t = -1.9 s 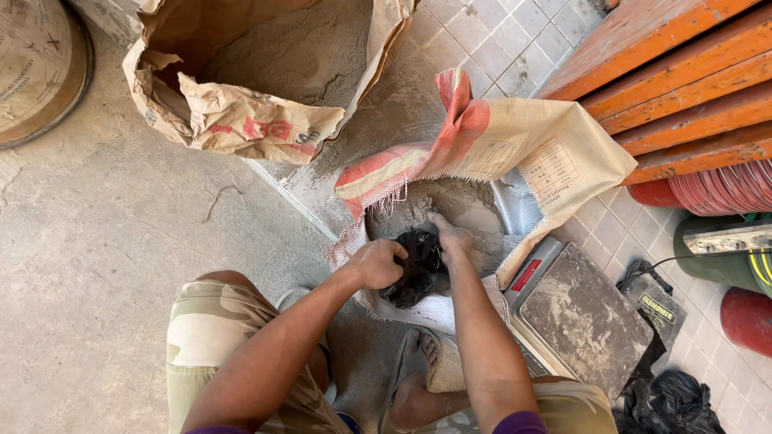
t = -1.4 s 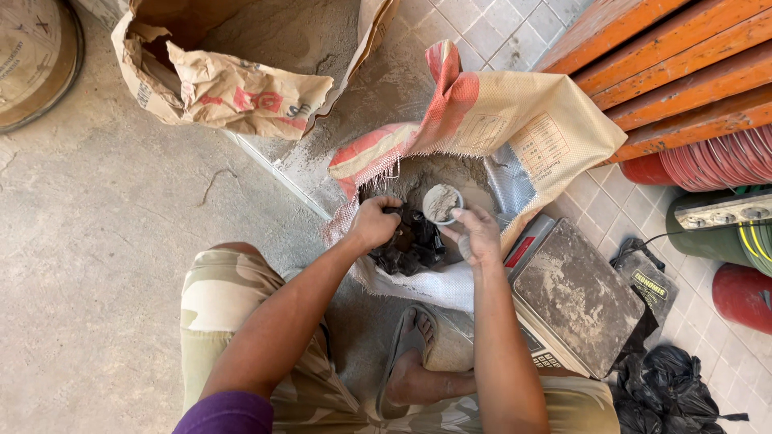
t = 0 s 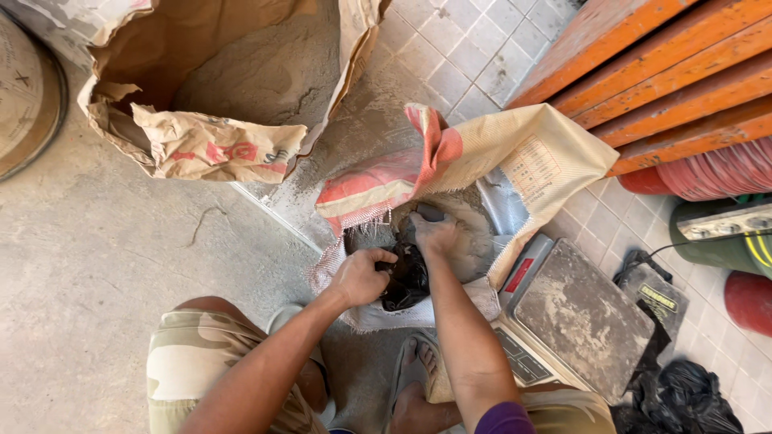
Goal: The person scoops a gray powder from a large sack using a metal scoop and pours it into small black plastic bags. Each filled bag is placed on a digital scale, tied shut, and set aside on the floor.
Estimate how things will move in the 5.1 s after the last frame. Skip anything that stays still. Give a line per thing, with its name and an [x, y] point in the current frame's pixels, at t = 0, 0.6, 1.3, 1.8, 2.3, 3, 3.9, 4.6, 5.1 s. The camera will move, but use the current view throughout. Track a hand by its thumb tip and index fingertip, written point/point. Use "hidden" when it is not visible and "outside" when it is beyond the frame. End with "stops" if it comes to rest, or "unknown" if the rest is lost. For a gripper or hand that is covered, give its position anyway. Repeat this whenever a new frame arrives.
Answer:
small gray cylindrical scoop: [428, 213] [415, 217] [402, 265] [451, 226] [483, 206] [435, 201] [430, 252] [460, 247] [456, 255]
small black plastic bag: [404, 275] [402, 275] [375, 289] [410, 278] [432, 268] [420, 269] [397, 273] [402, 274] [406, 270]
left hand: [385, 272]/[398, 261] [382, 265]/[395, 251] [381, 257]/[392, 238] [397, 263]/[415, 242] [426, 259]/[444, 235] [406, 252]/[421, 229] [410, 239]/[418, 215] [393, 248]/[402, 227] [394, 258]/[408, 237]
right hand: [412, 214]/[442, 217] [424, 216]/[430, 216] [396, 283]/[408, 262] [460, 225]/[470, 231] [469, 214]/[499, 205] [421, 204]/[444, 195] [411, 261]/[446, 242] [444, 253]/[476, 239] [439, 288]/[441, 282]

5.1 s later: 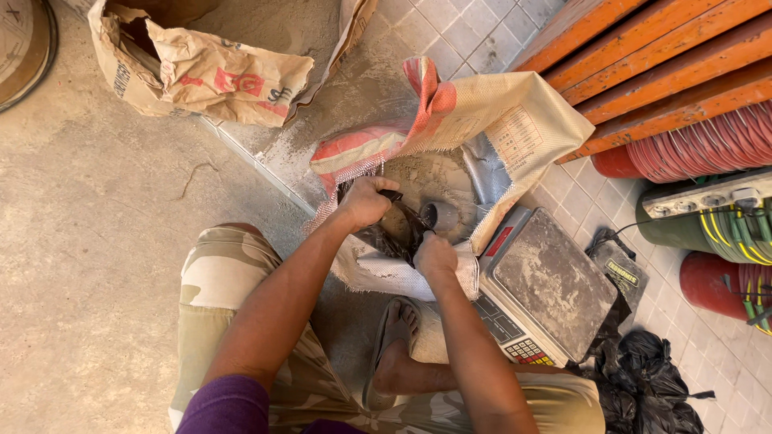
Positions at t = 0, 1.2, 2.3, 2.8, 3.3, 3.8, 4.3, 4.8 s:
small black plastic bag: [393, 229] [393, 249] [404, 220] [440, 189] [429, 200] [430, 205] [433, 242] [419, 248]
beige and red woven sack of gray powder: [432, 175] [432, 175] [424, 185] [459, 174] [449, 185] [441, 196] [441, 215] [441, 215]
left hand: [384, 209]/[398, 191] [375, 224]/[380, 216] [381, 164]/[373, 156] [424, 133]/[420, 137] [399, 154]/[392, 149] [401, 154]/[389, 132] [414, 206]/[419, 197] [404, 225]/[403, 214]
right hand: [423, 252]/[425, 247] [436, 243]/[441, 235] [457, 200]/[461, 198] [497, 189]/[502, 186] [492, 211]/[501, 211] [489, 202]/[484, 203] [481, 224]/[476, 214] [458, 246]/[458, 234]

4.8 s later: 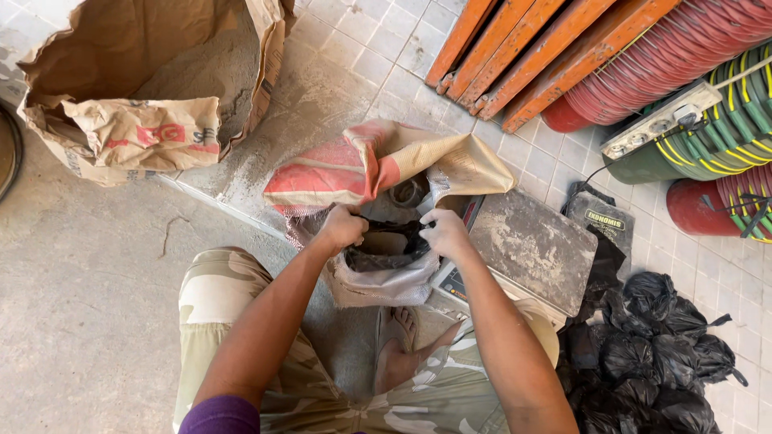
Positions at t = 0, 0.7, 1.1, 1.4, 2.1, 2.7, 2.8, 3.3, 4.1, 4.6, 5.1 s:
small gray cylindrical scoop: [407, 192] hidden hidden hidden [402, 189] [408, 188] [408, 193] [389, 192] [363, 192] [377, 207] [381, 217]
small black plastic bag: [386, 244] [377, 234] [371, 240] [374, 243] [380, 241] [376, 227] [378, 225] [374, 230] [372, 243] [368, 248] [363, 248]
beige and red woven sack of gray powder: [386, 207] [377, 170] [377, 178] [381, 183] stops
left hand: [365, 225]/[364, 216] [350, 200]/[328, 171] [345, 208]/[329, 180] [352, 219]/[348, 198] [360, 204]/[360, 166] [353, 185]/[340, 141] [354, 192]/[340, 143] [362, 204]/[358, 157] [360, 227]/[360, 212] [355, 212]/[352, 200] [351, 206]/[343, 193]
right hand: [421, 233]/[420, 221] [347, 127]/[347, 109] [351, 136]/[345, 118] [381, 185]/[370, 173] [404, 228]/[395, 196] [403, 188]/[419, 192] [417, 192]/[429, 192] [387, 200]/[403, 198] [368, 187]/[383, 189] [389, 206]/[401, 195] [376, 231]/[390, 210]

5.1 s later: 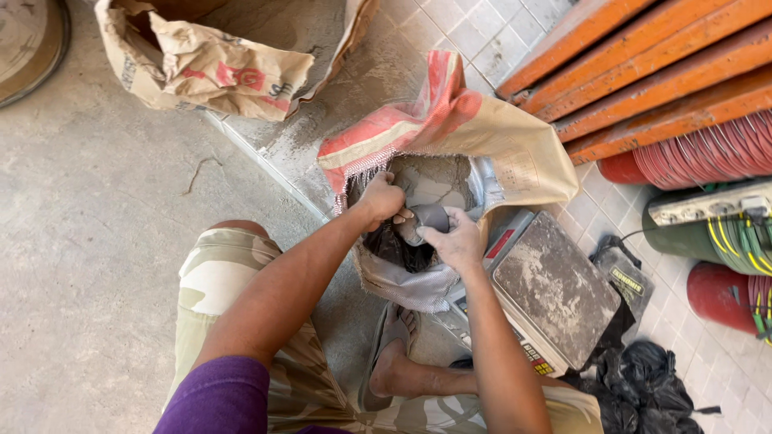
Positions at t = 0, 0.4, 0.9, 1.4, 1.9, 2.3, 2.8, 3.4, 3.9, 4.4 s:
small gray cylindrical scoop: [429, 219] [425, 216] [433, 192] stops
small black plastic bag: [398, 244] [397, 243] [404, 237] [398, 245] [411, 257] [421, 249] [552, 285] [624, 310] [601, 306] [618, 303]
left hand: [400, 199]/[392, 181] [401, 199]/[388, 177] [400, 204]/[391, 182] [409, 217]/[402, 190] [425, 228]/[433, 220] [426, 223]/[430, 205] [588, 249]/[593, 230] [648, 293]/[663, 281] [624, 299]/[641, 289] [635, 297]/[648, 286]
right hand: [419, 231]/[437, 214] [409, 225]/[431, 214] [440, 187]/[448, 195] [401, 263]/[404, 259] [433, 249]/[441, 258] [473, 236]/[467, 246] [610, 281]/[611, 281] [660, 312]/[666, 316] [621, 301]/[630, 304] [649, 297]/[647, 299]

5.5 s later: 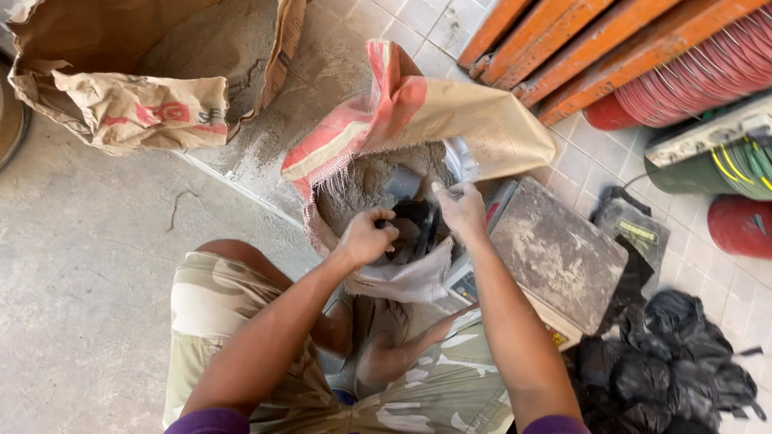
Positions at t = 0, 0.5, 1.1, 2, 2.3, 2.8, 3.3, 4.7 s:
small gray cylindrical scoop: [404, 182] [398, 173] [384, 176] [407, 218] [422, 208] [414, 190] stops
small black plastic bag: [408, 234] [395, 235] [399, 235] [385, 253] [389, 249] [405, 239] [401, 245] [611, 263]
left hand: [396, 232]/[397, 220] [385, 236]/[383, 224] [378, 225]/[381, 216] [376, 200]/[370, 189] [381, 204]/[376, 192] [385, 216]/[382, 202] [425, 242]/[424, 243] [641, 242]/[626, 220]
right hand: [433, 187]/[449, 193] [386, 172]/[417, 169] [385, 174]/[405, 166] [408, 241]/[411, 205] [411, 231]/[433, 191] [424, 185]/[448, 188] [445, 223]/[446, 223] [645, 268]/[648, 270]

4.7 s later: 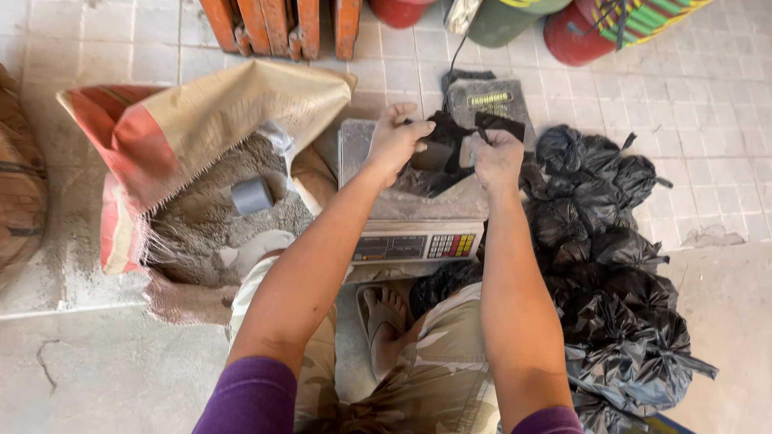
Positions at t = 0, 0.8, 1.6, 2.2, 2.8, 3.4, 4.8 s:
small black plastic bag: [437, 154] [432, 165] [420, 173] [419, 174] [420, 178] [419, 169] [420, 177]
left hand: [431, 125]/[416, 110] [437, 142]/[425, 132] [440, 146]/[446, 139] [440, 155]/[427, 122] [440, 142]/[441, 147] [398, 137]/[397, 142] [433, 143]/[438, 144]
right hand: [471, 138]/[476, 137] [441, 150]/[471, 133] [443, 145]/[448, 135] [448, 138]/[452, 140] [445, 153]/[442, 151] [454, 172]/[469, 174] [441, 150]/[446, 148]

